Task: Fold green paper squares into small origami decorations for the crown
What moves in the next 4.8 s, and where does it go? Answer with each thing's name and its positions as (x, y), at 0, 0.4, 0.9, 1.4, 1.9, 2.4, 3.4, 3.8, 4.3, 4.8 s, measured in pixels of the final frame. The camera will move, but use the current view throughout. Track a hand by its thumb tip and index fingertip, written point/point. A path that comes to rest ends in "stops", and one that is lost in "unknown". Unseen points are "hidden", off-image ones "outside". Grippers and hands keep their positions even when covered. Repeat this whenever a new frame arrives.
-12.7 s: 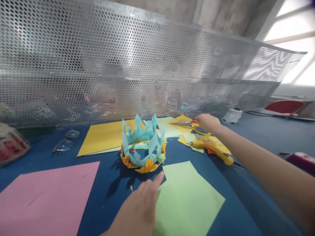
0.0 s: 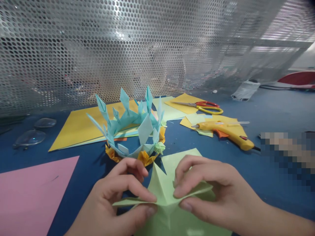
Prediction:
folded green paper square: (165, 200) (165, 203) (165, 209) (165, 220) (166, 203) (167, 210) (167, 221) (165, 218) (161, 209) (160, 198)
left hand: (154, 202)/(155, 209) (152, 207)/(163, 206) (152, 208)/(162, 212) (158, 215)/(163, 227) (153, 201)/(154, 205) (158, 214)/(158, 220) (158, 213)/(169, 221) (160, 221)/(164, 216) (157, 210)/(164, 222) (160, 197)/(150, 211)
right hand: (177, 203)/(175, 203) (177, 202)/(172, 202) (179, 206)/(175, 207) (168, 223)/(169, 229) (178, 191)/(173, 197) (172, 204)/(171, 212) (176, 215)/(172, 231) (179, 207)/(175, 221) (170, 216)/(170, 217) (173, 203)/(157, 209)

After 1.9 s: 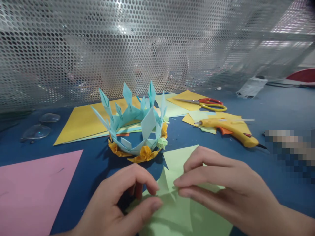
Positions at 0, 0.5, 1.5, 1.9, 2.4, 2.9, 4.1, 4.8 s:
folded green paper square: (168, 195) (169, 202) (169, 212) (167, 209) (163, 201) (162, 190) (162, 203) (169, 191)
left hand: (155, 193)/(156, 197) (160, 206)/(160, 211) (161, 204)/(171, 211) (162, 212)/(166, 207) (159, 202)/(166, 213) (162, 189)/(152, 202) (165, 204)/(161, 228) (170, 184)/(156, 218)
right hand: (180, 184)/(176, 189) (174, 197)/(173, 204) (178, 206)/(174, 221) (180, 199)/(177, 212) (172, 208)/(172, 209) (174, 196)/(159, 200) (170, 194)/(173, 213) (170, 180)/(179, 193)

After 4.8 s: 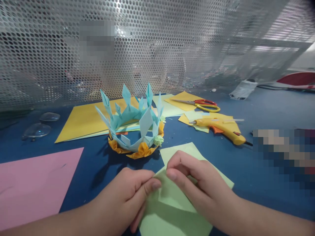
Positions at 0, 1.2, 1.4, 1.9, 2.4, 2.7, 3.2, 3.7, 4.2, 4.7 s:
folded green paper square: (164, 182) (160, 183) (156, 182) (152, 177) (153, 173) (156, 176) (156, 179) (155, 177) (157, 180) (158, 181)
left hand: (165, 176)/(152, 206) (165, 182)/(159, 192) (162, 172)/(146, 187) (157, 162)/(151, 179) (161, 174)/(155, 177) (160, 182)/(159, 186) (165, 198)/(160, 194) (166, 188)/(155, 193) (163, 172)/(157, 188) (161, 199)/(162, 186)
right hand: (165, 173)/(172, 183) (167, 175)/(157, 166) (170, 180)/(157, 170) (172, 179)/(160, 185) (176, 177)/(159, 182) (172, 176)/(166, 182) (167, 174)/(169, 182) (166, 174)/(165, 174) (165, 177)/(170, 180) (175, 174)/(172, 191)

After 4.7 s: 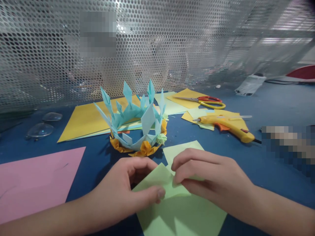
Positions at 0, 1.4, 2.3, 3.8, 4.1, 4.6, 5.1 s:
folded green paper square: (161, 182) (158, 181) (159, 181) (160, 168) (160, 167) (163, 174) (164, 172)
left hand: (166, 200)/(166, 187) (163, 195)/(167, 187) (171, 194)/(155, 204) (155, 175)/(149, 184) (164, 184)/(155, 170) (163, 185)/(156, 190) (163, 184)/(162, 188)
right hand: (180, 174)/(177, 192) (167, 174)/(166, 176) (172, 170)/(174, 178) (170, 175)/(179, 184) (166, 180)/(176, 193) (177, 176)/(184, 173) (181, 170)/(187, 163)

